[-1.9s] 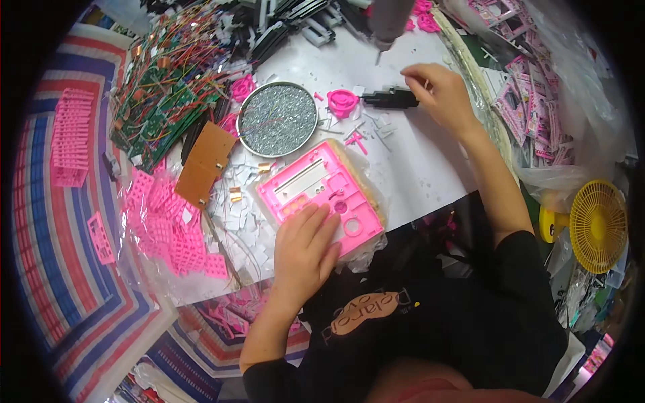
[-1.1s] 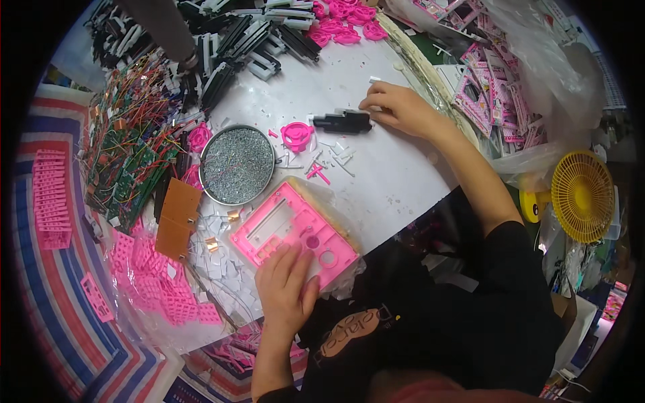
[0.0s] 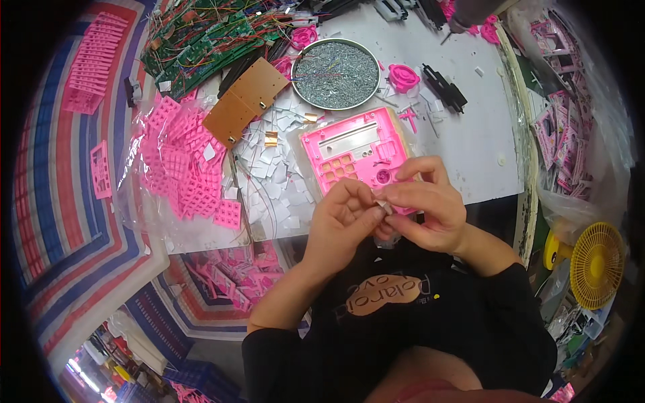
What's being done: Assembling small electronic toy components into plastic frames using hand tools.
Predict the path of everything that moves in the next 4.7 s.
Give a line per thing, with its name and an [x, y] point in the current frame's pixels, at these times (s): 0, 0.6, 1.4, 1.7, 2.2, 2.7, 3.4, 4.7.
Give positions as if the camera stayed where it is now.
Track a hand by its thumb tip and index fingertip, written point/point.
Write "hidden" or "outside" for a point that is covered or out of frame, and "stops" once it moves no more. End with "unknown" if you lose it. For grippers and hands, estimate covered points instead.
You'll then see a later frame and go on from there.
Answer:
gray electric screwdriver: [474, 10] [474, 10] [474, 10] [504, 21] [516, 125] [519, 155] [524, 146] [459, 109]
small white plastic disc: [384, 206] hidden hidden [385, 176] stops
left hand: [376, 209]/[372, 198] [371, 213]/[367, 188] [341, 117]/[337, 106] [350, 78]/[340, 79] [382, 187]/[384, 180] [388, 193]/[383, 177] [384, 207]/[379, 184] [371, 205]/[375, 189]
right hand: [388, 212]/[386, 196] [390, 172]/[390, 162] [391, 163]/[394, 148] [528, 20]/[535, 5] [457, 173]/[440, 100] [437, 199]/[440, 142] [441, 173]/[441, 124] [398, 165]/[397, 130]

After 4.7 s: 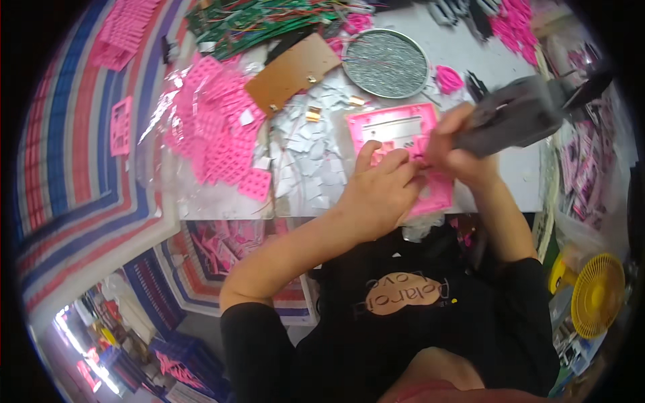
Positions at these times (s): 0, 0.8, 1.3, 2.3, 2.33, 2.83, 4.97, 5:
gray electric screwdriver: [504, 119] [556, 52] stops
brown circuit board with wires: [272, 87] [272, 87] [272, 87] [279, 83] [280, 83] [273, 88] [417, 251] [423, 251]
pink button keypad: hidden [237, 132] [400, 198] [378, 159] [378, 159] [377, 160] stops
left hand: [404, 198]/[411, 181] [233, 141]/[212, 126] [343, 212]/[340, 195] [270, 77]/[244, 74] [276, 77]/[247, 75] [271, 72]/[259, 74] [400, 259]/[405, 241] [404, 258]/[409, 239]
right hand: [445, 159]/[447, 126] [516, 104]/[554, 71] [412, 196]/[403, 187] [401, 231]/[380, 169] [400, 231]/[379, 169] [402, 229]/[377, 171] [481, 224]/[484, 185] [470, 229]/[468, 192]

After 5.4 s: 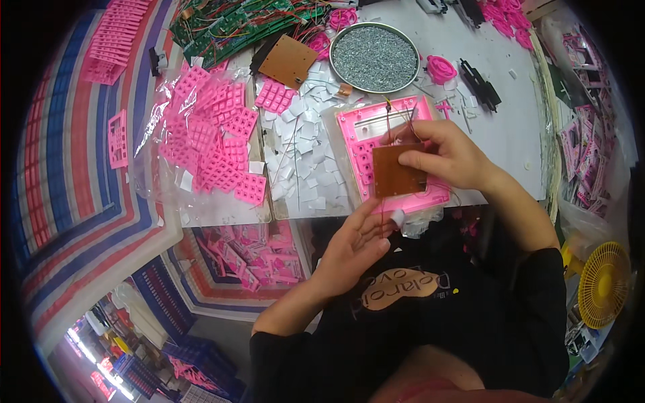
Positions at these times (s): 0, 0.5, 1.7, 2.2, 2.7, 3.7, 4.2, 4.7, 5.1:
gray electric screwdriver: [547, 30] [547, 30] [547, 30] [547, 30] [541, 55] [510, 130] [502, 128] [509, 124] [489, 117]
brown circuit board with wires: [399, 169] [374, 163] [376, 150] [380, 154] [390, 145] [380, 153] [374, 155] [378, 157] [377, 151]
left hand: [384, 243]/[375, 196] [355, 233]/[351, 202] [375, 196]/[375, 170] [381, 44]/[371, 44] [386, 148]/[372, 157] [383, 164]/[379, 160] [386, 164]/[379, 164] [389, 164]/[377, 164] [393, 167]/[381, 164]
right hand: [403, 158]/[385, 140] [376, 150]/[364, 134] [400, 195]/[382, 159] [400, 199]/[381, 163] [401, 192]/[389, 164] [420, 153]/[421, 118] [394, 154]/[402, 123] [404, 136]/[412, 112] [388, 130]/[403, 117]

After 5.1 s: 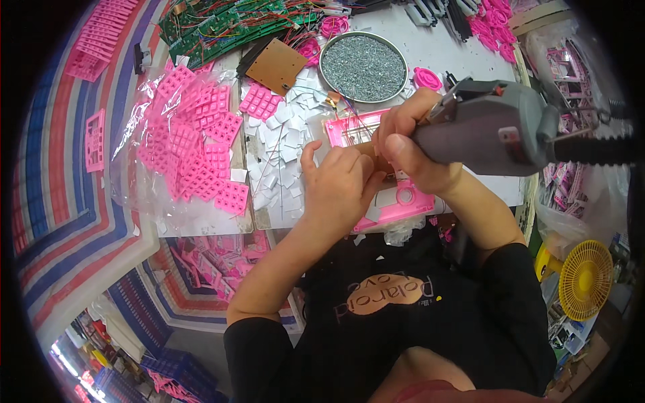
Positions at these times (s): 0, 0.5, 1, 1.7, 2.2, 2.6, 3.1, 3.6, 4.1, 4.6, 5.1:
gray electric screwdriver: [479, 131] [476, 141] [521, 148] [486, 165] [375, 152] [377, 105] [425, 101] [415, 78] [428, 59] [382, 56] [325, 58]
left hand: [378, 177]/[368, 174] [376, 178]/[370, 174] [378, 175]/[376, 170] [349, 70]/[344, 66] [356, 48]/[340, 54] [349, 140]/[334, 135] [365, 190]/[363, 179] [367, 196]/[365, 186] [370, 201]/[367, 191] [367, 199]/[363, 190] [333, 188]/[324, 183]
right hand: [384, 140]/[398, 128] [378, 149]/[393, 135] [446, 173]/[438, 134] [397, 198]/[403, 168] [345, 195]/[351, 175] [347, 151]/[349, 130] [379, 179]/[374, 152] [380, 145]/[375, 121] [390, 121]/[388, 118] [352, 117]/[359, 109] [310, 164]/[322, 145]

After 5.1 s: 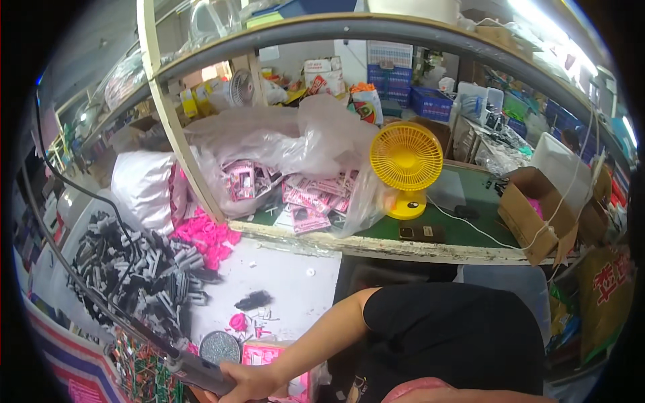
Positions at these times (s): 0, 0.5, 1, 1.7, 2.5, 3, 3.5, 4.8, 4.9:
gray electric screwdriver: [202, 374] [222, 345] [249, 337] [236, 342] [230, 348] [207, 326] hidden [199, 345] [199, 345]
left hand: [279, 400]/outside outside/[267, 400] [294, 392]/[288, 393] [292, 388]/[284, 389] [305, 385]/[298, 390] [306, 391]/[297, 385] [289, 383]/[287, 386] [291, 387]/[285, 385] [292, 388]/[284, 386]
right hand: outside/[222, 400] [241, 385]/[232, 379] [254, 385]/[249, 376] [247, 387]/[242, 377] [238, 396]/[234, 386] [222, 380]/[209, 371] [288, 375]/[272, 377] [288, 376]/[283, 377] [288, 376]/[283, 376]

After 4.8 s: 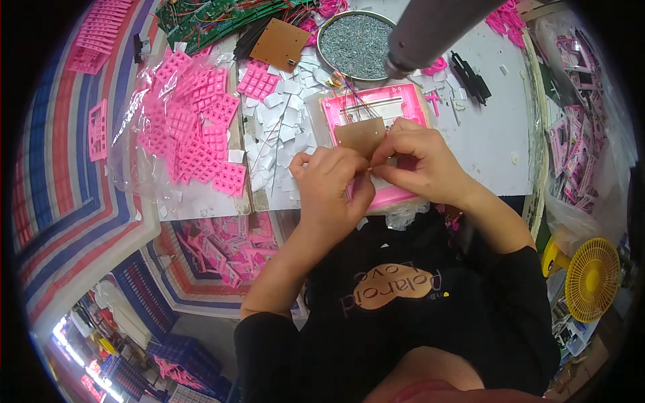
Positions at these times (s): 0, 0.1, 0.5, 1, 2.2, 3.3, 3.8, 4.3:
left hand: [364, 178]/[365, 172] [360, 179]/[363, 171] [361, 180]/[360, 176] [361, 182]/[363, 177] [362, 182]/[363, 178] [355, 178]/[352, 173] [334, 216]/[330, 190] [364, 192]/[360, 180]
right hand: [382, 171]/[379, 165] [383, 171]/[380, 165] [383, 167]/[379, 163] [388, 172]/[383, 168] [386, 166]/[379, 155] [385, 196]/[374, 182] [382, 204]/[366, 181] [390, 202]/[382, 177]

